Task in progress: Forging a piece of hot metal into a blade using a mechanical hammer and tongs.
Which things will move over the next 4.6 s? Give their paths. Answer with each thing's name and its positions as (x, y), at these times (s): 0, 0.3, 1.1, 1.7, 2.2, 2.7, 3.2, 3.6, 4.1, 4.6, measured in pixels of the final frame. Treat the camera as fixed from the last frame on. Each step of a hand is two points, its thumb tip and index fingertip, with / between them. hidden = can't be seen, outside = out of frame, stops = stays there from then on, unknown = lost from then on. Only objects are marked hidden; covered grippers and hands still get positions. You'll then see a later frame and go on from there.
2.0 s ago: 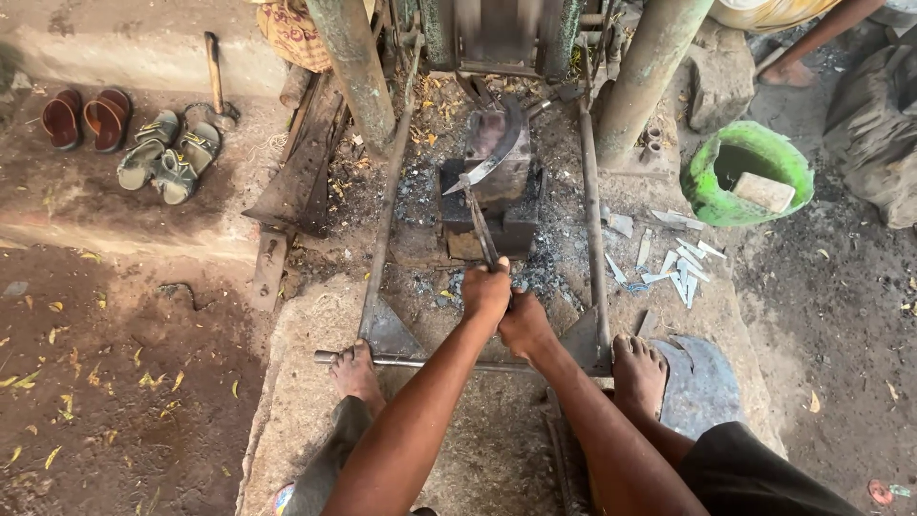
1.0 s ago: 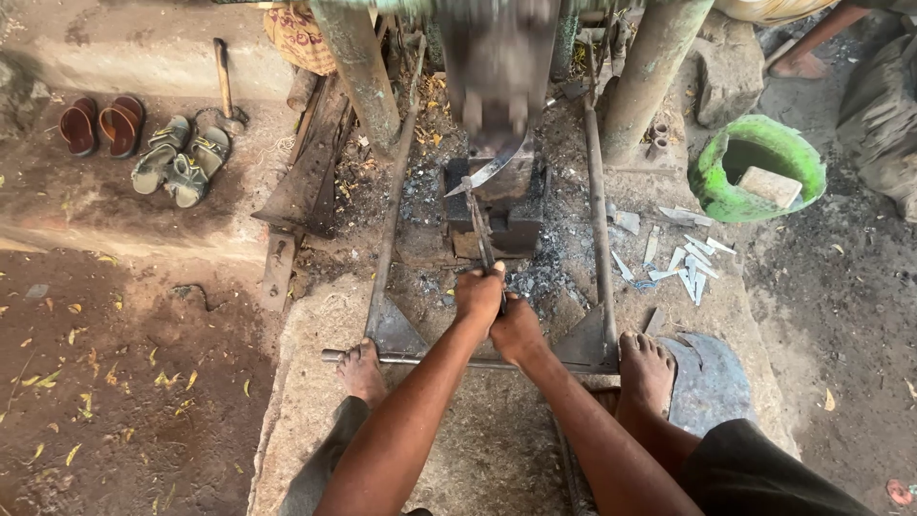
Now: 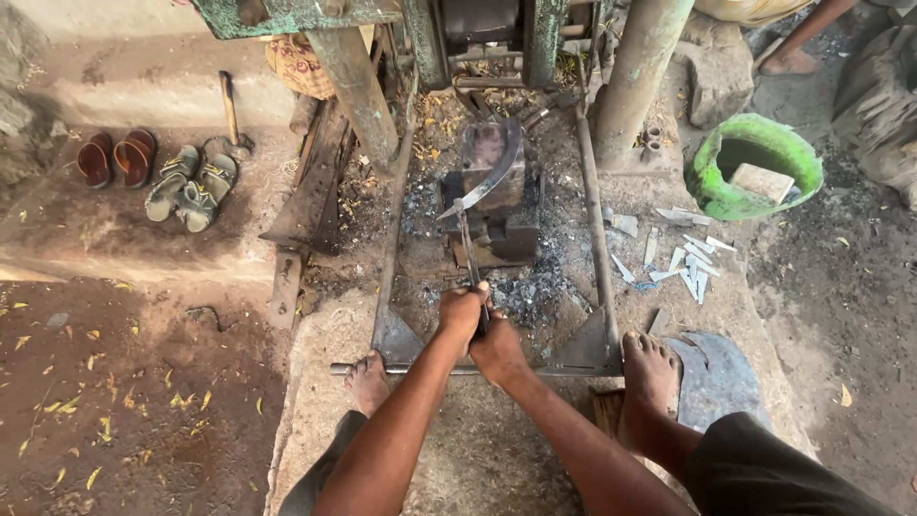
curved metal sickle blade: (499, 172) (502, 173) (479, 168) (494, 158) (499, 152) (479, 157) (484, 154) (475, 157) (477, 151) (465, 167)
long iron tongs: (471, 264) (471, 264) (470, 265) (491, 233) (498, 235) (499, 227) (515, 221) (495, 227) (475, 235) (463, 245)
left hand: (485, 286)/(488, 297) (485, 289)/(487, 299) (496, 287)/(495, 292) (518, 252)/(513, 267) (527, 253)/(527, 262) (535, 247)/(530, 259) (541, 251)/(546, 261) (524, 246)/(532, 266) (497, 245)/(505, 264) (481, 256)/(487, 278)
right hand: (472, 334)/(478, 332) (470, 333)/(480, 330) (496, 333)/(495, 336) (510, 308)/(512, 313) (524, 304)/(528, 313) (531, 286)/(530, 295) (542, 277)/(546, 290) (536, 286)/(536, 296) (503, 307)/(506, 319) (486, 323)/(487, 332)

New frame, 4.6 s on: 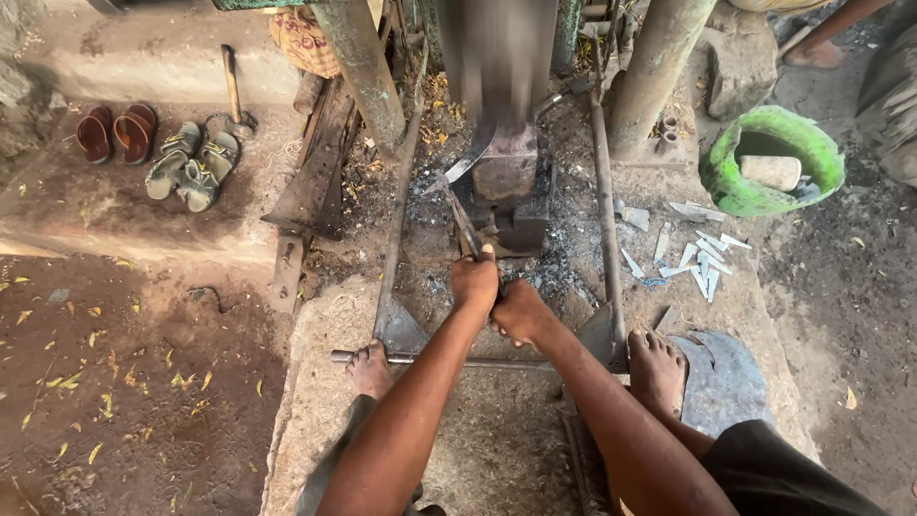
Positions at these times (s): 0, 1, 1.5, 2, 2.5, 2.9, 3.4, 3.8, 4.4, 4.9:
curved metal sickle blade: (474, 153) (471, 164) (474, 172) (493, 163) (501, 156) (507, 147) (503, 157) (502, 156) (500, 137) (499, 155)
long iron tongs: (470, 235) (450, 253) (448, 270) (470, 257) (487, 248) (496, 237) (508, 228) (518, 219) stops
left hand: (488, 247)/(494, 269) (463, 264)/(469, 284) (458, 285)/(465, 300) (484, 272)/(488, 287) (505, 262)/(508, 277) (518, 252)/(522, 266) (532, 244)/(536, 258) (545, 235)/(546, 251) stops
right hand: (491, 315)/(492, 324) (461, 334)/(463, 344) (456, 347)/(455, 358) (482, 328)/(481, 321) (505, 318)/(507, 331) (518, 309)/(521, 323) (536, 303)/(539, 314) (559, 295)/(557, 303) (551, 292)/(550, 300) (547, 293)/(550, 303)

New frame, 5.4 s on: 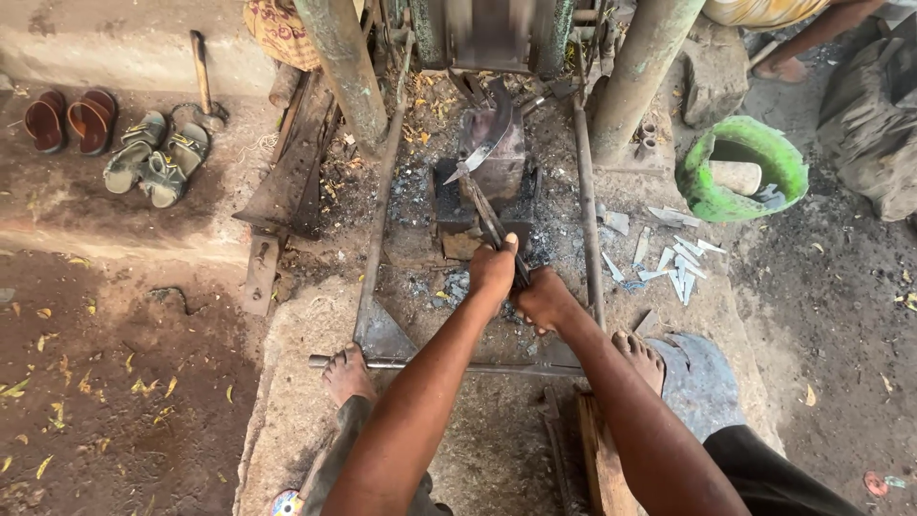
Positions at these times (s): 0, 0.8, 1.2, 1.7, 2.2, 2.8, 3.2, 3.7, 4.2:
long iron tongs: (490, 221) (473, 229) (464, 233) (461, 234) (460, 237) (475, 227) (482, 221) (474, 232) (475, 237)
left hand: (511, 238)/(513, 256) (490, 244)/(488, 266) (480, 249)/(485, 271) (475, 255)/(480, 271) (477, 259)/(480, 278) (492, 243)/(494, 261) (503, 239)/(503, 258) (496, 246)/(494, 268) (493, 251)/(495, 276)
right hand: (518, 297)/(518, 309) (484, 305)/(490, 318) (474, 310)/(477, 322) (468, 314)/(472, 323) (470, 318)/(471, 327) (487, 303)/(488, 317) (504, 302)/(505, 313) (498, 315)/(500, 325) (495, 316)/(495, 329)

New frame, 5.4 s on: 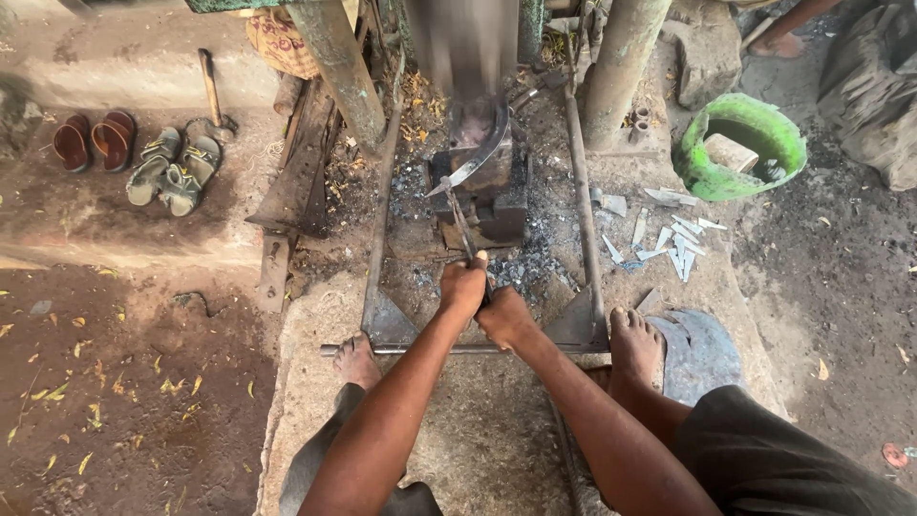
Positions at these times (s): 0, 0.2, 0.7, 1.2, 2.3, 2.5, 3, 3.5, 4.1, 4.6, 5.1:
curved metal sickle blade: (489, 146) (487, 149) (488, 162) (582, 161) (638, 195) stops
long iron tongs: (466, 241) (463, 241) (465, 251) (554, 273) (566, 329) (547, 349) (536, 346) (535, 343) (530, 361) stops
left hand: (483, 253)/(486, 275) (480, 255)/(484, 278) (482, 268)/(488, 288) (524, 288)/(493, 271) (480, 262)/(464, 234) (489, 251)/(468, 223) (510, 243)/(488, 214) (509, 240)/(486, 212) (416, 190)/(415, 178) (529, 289)/(519, 243) (542, 328)/(552, 271)
right hand: (481, 311)/(486, 326) (481, 315)/(486, 328) (482, 326)/(481, 335) (543, 310)/(545, 324) (574, 362)/(576, 367) (556, 381)/(563, 373) (542, 378)/(546, 374) (542, 378)/(546, 374) outside (559, 330)/(558, 235) (524, 374)/(519, 257)

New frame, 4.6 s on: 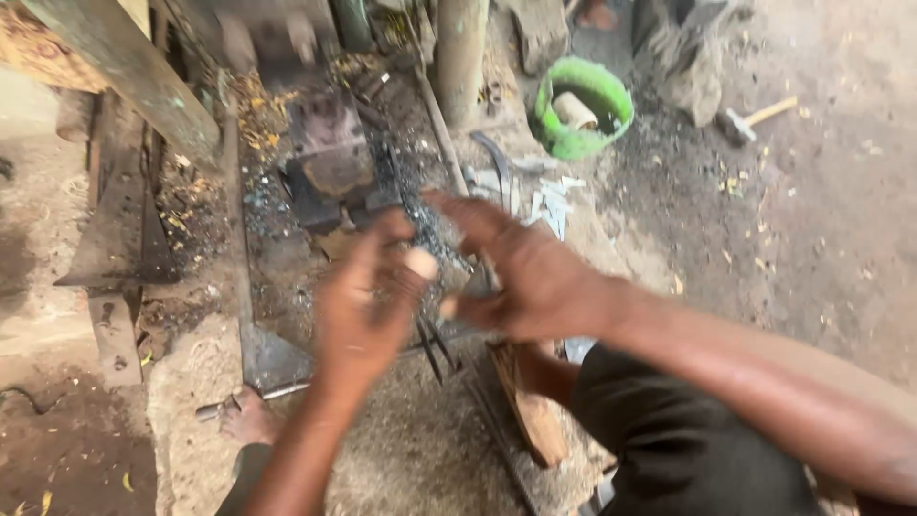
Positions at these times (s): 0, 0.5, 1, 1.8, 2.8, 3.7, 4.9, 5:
left hand: (416, 267)/(396, 220) (438, 306)/(440, 243) (400, 236)/(447, 258) (384, 242)/(427, 249) (360, 244)/(416, 232) (335, 267)/(375, 249) (308, 240)/(359, 330) (331, 245)/(365, 331)
right hand: (459, 303)/(436, 203) (432, 357)/(399, 235) (409, 360)/(355, 259) (387, 379)/(351, 260) (367, 359)/(354, 274) (418, 244)/(407, 327) (392, 426)/(371, 399) (396, 426)/(379, 396)

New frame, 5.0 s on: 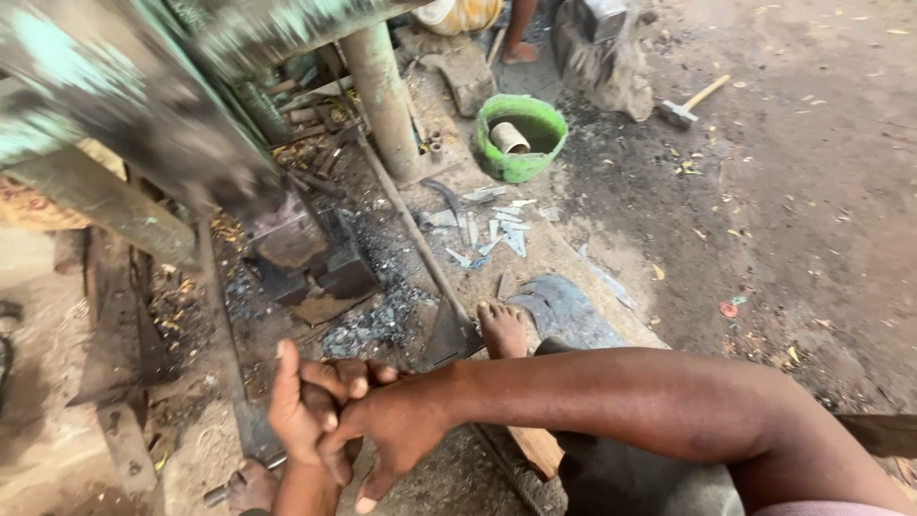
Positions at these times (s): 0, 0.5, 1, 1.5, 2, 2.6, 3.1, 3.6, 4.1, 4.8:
left hand: (275, 351)/(322, 426) (290, 353)/(319, 422) (295, 352)/(324, 423) (299, 352)/(323, 424) (301, 354)/(322, 423) (303, 353)/(323, 423) (316, 350)/(327, 420) (323, 354)/(334, 419) stops

